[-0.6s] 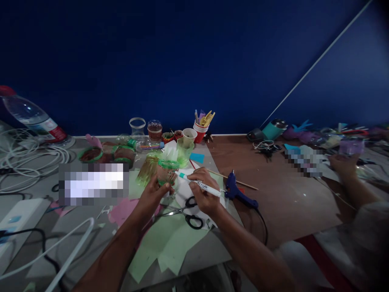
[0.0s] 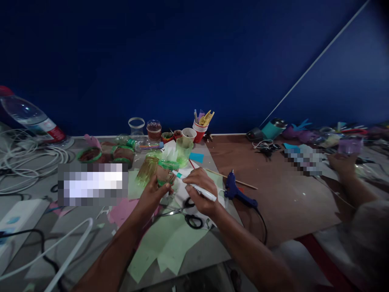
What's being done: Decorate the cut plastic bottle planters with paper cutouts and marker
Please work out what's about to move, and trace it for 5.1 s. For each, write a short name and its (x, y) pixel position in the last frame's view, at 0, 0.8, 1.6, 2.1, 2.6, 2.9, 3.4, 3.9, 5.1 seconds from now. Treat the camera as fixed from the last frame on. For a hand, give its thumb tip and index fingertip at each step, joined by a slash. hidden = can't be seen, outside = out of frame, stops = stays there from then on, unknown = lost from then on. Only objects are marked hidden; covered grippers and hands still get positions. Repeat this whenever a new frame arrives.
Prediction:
green-rimmed plastic bottle planter: (166, 174) (163, 171) (161, 170) (170, 174) (163, 176) (162, 177) (167, 181) (166, 183) (183, 189)
white marker with green tip: (198, 187) (202, 185) (180, 179) (181, 177) stops
left hand: (172, 183)/(171, 176) (168, 180)/(168, 173) (165, 180)/(166, 172) (176, 188)/(169, 173) (174, 191)/(173, 177) (174, 197)/(175, 177) (177, 202)/(179, 179) (178, 205)/(180, 184) (190, 208)/(194, 192)
right hand: (190, 186)/(183, 183) (193, 185)/(188, 180) (186, 188)/(177, 178) (193, 183)/(191, 181) (186, 180)/(182, 176) (179, 188)/(179, 188) (180, 183)/(184, 195) (181, 183)/(181, 195) (197, 170)/(191, 172)

